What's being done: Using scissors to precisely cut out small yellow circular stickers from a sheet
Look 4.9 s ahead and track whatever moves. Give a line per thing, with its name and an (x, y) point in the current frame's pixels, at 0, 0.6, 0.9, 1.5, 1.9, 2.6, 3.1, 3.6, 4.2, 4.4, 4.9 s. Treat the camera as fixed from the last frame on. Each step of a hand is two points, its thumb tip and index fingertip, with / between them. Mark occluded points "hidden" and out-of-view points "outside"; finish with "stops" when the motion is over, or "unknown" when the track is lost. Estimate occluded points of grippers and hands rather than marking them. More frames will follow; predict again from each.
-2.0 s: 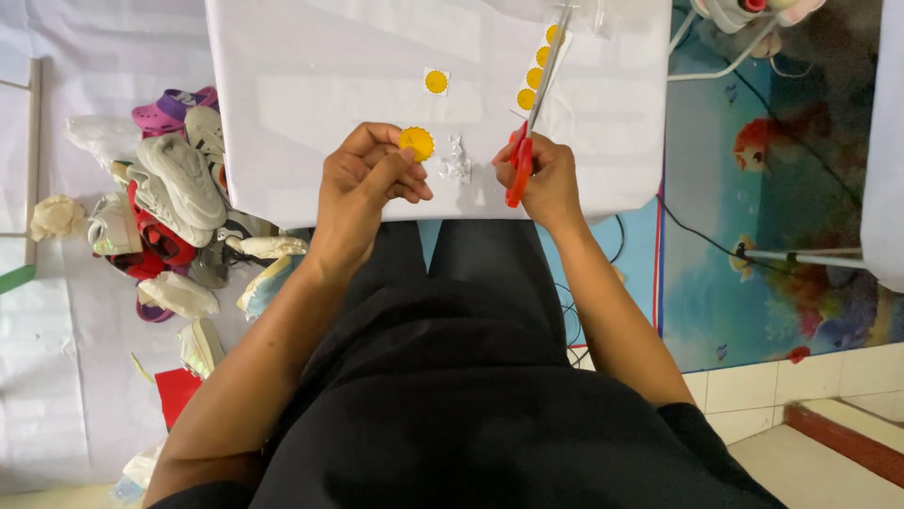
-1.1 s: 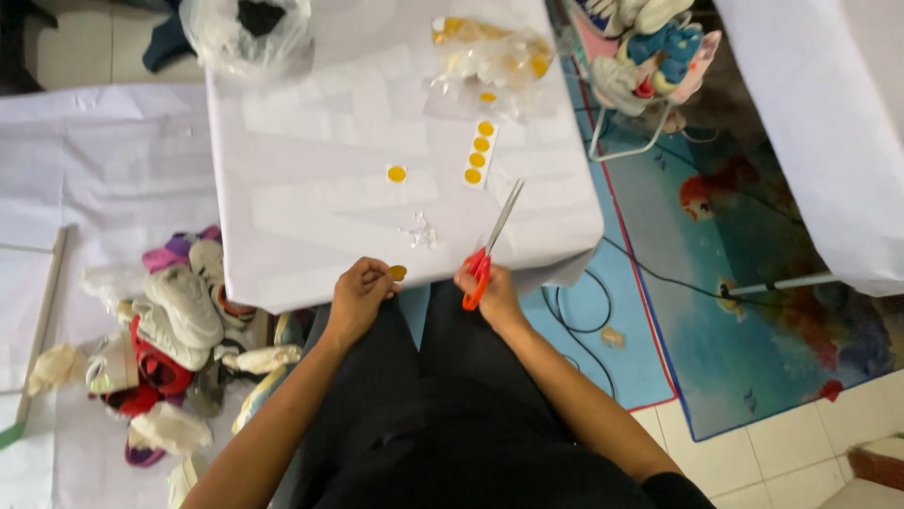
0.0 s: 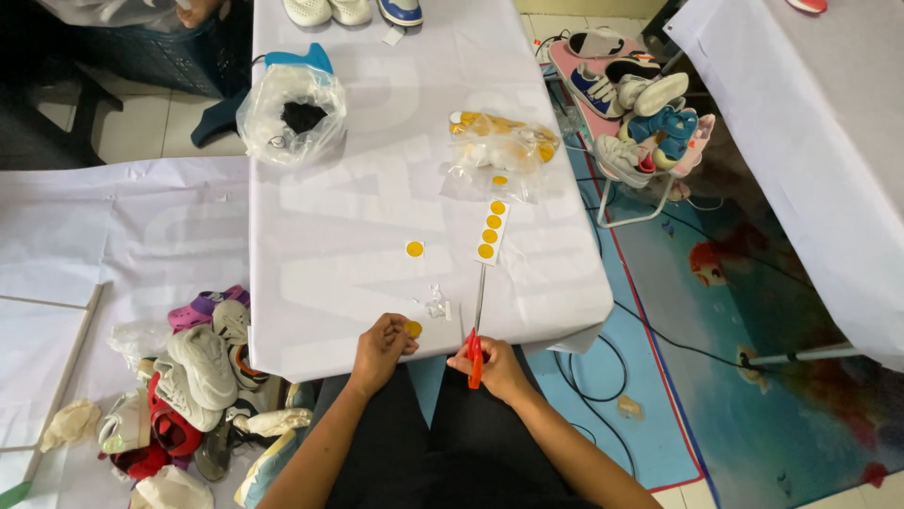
red-handled scissors: (476, 328) (466, 331) (464, 340) (453, 350) (451, 351) (439, 362) (452, 372) stops
round yellow sticker: (411, 329) (412, 332) (412, 328) (412, 331) (400, 321) (391, 318) (413, 325) (419, 325) (416, 330) stops
left hand: (406, 333)/(410, 325) (405, 336)/(405, 325) (404, 331)/(409, 322) (404, 334)/(410, 323) (393, 320)/(395, 312) (398, 325)/(392, 316) (417, 338)/(412, 314) (420, 343)/(415, 315) (425, 347)/(416, 325) (425, 349)/(417, 331) (420, 349)/(407, 319)
right hand: (447, 363)/(454, 360) (454, 350)/(463, 372) (474, 358)/(461, 393) (430, 391)/(438, 390) (445, 374)/(447, 405) (438, 382)/(440, 415) (460, 420)/(448, 437) (456, 420)/(444, 434) (454, 432)/(439, 440) (451, 432)/(437, 438) (443, 433)/(437, 434)

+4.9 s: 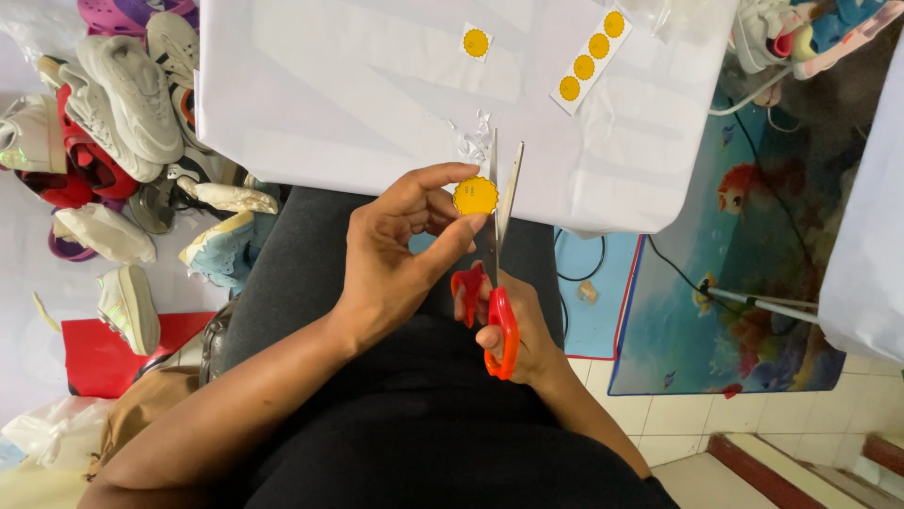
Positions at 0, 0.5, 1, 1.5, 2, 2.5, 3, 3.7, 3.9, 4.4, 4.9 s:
left hand: (476, 221)/(472, 169) (481, 224)/(469, 166) (484, 228)/(471, 176) (481, 227)/(468, 175) (483, 229)/(470, 181) (476, 227)/(466, 177) (475, 229)/(469, 178) (462, 213)/(463, 170) (466, 215)/(464, 166) (465, 207)/(466, 178) (469, 201)/(467, 175)
right hand: (475, 340)/(449, 317) (475, 342)/(450, 319) (474, 342)/(451, 320) (478, 338)/(451, 318) (484, 341)/(446, 319) (480, 333)/(447, 318) (483, 341)/(450, 319) (494, 350)/(456, 328) (491, 352)/(456, 327) (494, 339)/(458, 307) (492, 338)/(463, 311)

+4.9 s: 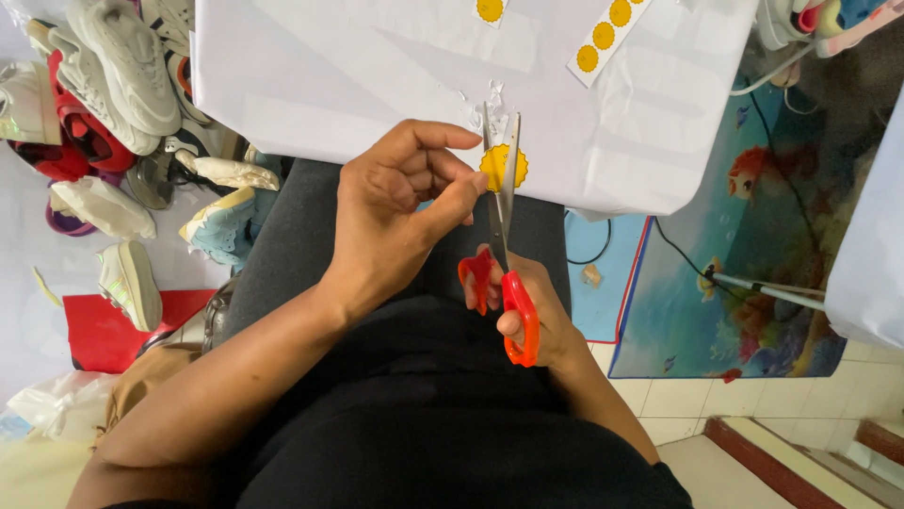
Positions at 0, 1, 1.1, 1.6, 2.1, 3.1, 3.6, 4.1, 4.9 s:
red-handled scissors: (501, 239) (498, 238) (496, 238) (495, 235) (492, 235) (486, 232) (479, 218) (475, 194) (538, 172)
round yellow sticker: (503, 168) (507, 169) (505, 169) (505, 168) (502, 169) (494, 166) (492, 147) (441, 131) (455, 180)
left hand: (484, 175)/(483, 147) (477, 171)/(493, 149) (479, 169)/(492, 150) (476, 167)/(491, 150) (472, 168)/(489, 147) (466, 166)/(484, 156) (469, 146)/(479, 127) (423, 132)/(418, 120) (438, 187)/(435, 180)
right hand: (505, 320)/(472, 292) (500, 319)/(472, 302) (500, 316)/(472, 307) (487, 314)/(476, 305) (496, 312)/(472, 305) (491, 305)/(472, 307) (474, 280)/(491, 283) (468, 260)/(500, 265) (469, 196)/(482, 180)

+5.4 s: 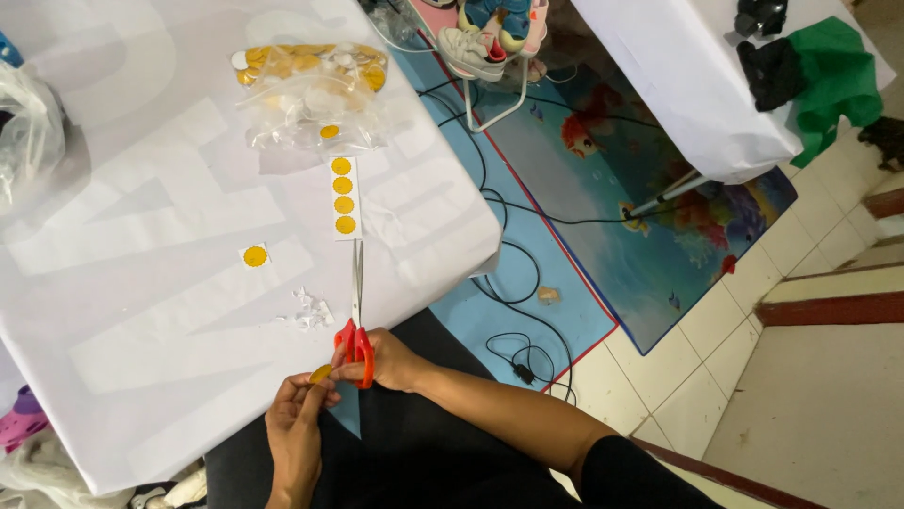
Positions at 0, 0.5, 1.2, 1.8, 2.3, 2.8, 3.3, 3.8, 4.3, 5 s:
red-handled scissors: (356, 312) (365, 312) (376, 298) (377, 298) (377, 301) (406, 274) (378, 234) (382, 231) (348, 369) (371, 417)
round yellow sticker: (322, 373) (327, 372) (327, 361) (336, 366) (338, 361) (274, 355) (277, 357) (280, 359) (259, 398) (279, 422)
left hand: (324, 382)/(322, 379) (335, 377)/(337, 380) (331, 369)/(336, 372) (340, 375)/(344, 375) (339, 368)/(339, 369) (273, 365)/(270, 369) (278, 362)/(276, 371) (276, 369)/(274, 375) (262, 410)/(255, 408) (277, 436)/(256, 408)
right hand: (331, 372)/(336, 371) (335, 372)/(339, 371) (339, 360)/(340, 353) (340, 365)/(344, 358) (343, 368)/(351, 360) (375, 329)/(381, 328) (365, 291)/(363, 290) (351, 285)/(364, 280) (371, 424)/(376, 411) outside/(389, 478)

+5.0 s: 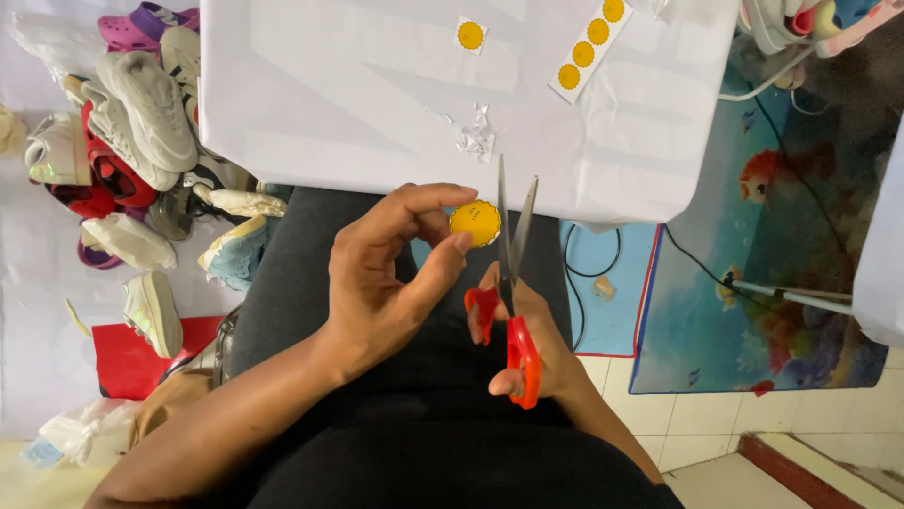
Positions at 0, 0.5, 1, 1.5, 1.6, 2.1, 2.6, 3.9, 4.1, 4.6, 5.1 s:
red-handled scissors: (506, 283) (498, 289) (498, 290) (498, 288) (498, 287) (496, 284) stops
left hand: (461, 235)/(464, 192) (478, 253)/(473, 210) (475, 255)/(468, 215) (477, 256)/(466, 215) (477, 255)/(466, 213) (476, 249)/(464, 210) (475, 250)/(463, 212) stops
right hand: (490, 394)/(473, 342) (477, 412)/(459, 350) (476, 407)/(461, 347) (478, 402)/(463, 345) (480, 404)/(461, 346) (478, 403)/(458, 347) (478, 402)/(459, 348) (474, 394)/(463, 349) (464, 393)/(464, 348) (458, 386)/(466, 343) (483, 401)/(465, 354)

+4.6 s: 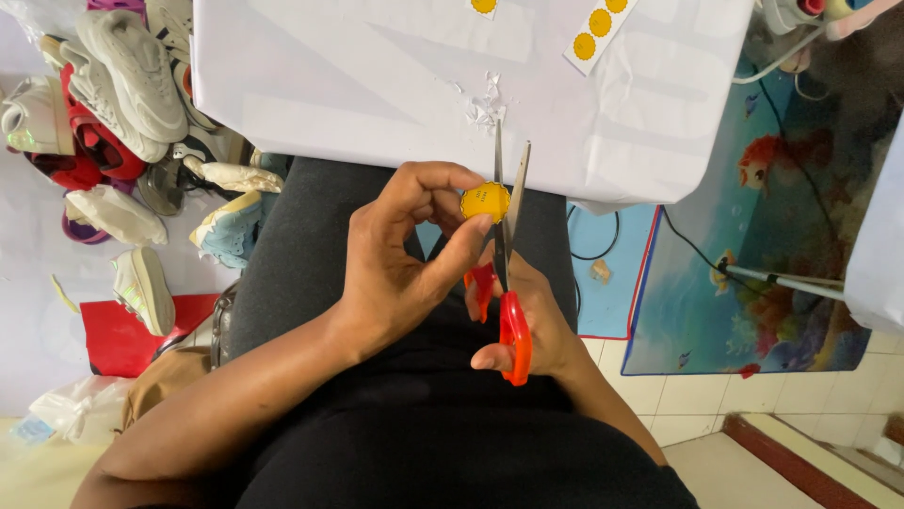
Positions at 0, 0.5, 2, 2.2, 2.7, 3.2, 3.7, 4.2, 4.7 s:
left hand: (484, 220)/(477, 185) (490, 222)/(484, 188) (484, 218)/(472, 186) (484, 218)/(472, 182) (477, 200)/(479, 152) (476, 196)/(482, 170) (472, 198)/(486, 175) stops
right hand: (474, 363)/(478, 320) (501, 378)/(477, 331) (497, 359)/(478, 325) (500, 355)/(477, 324) (514, 364)/(476, 307) (517, 362)/(477, 326) (505, 361)/(476, 327) stops

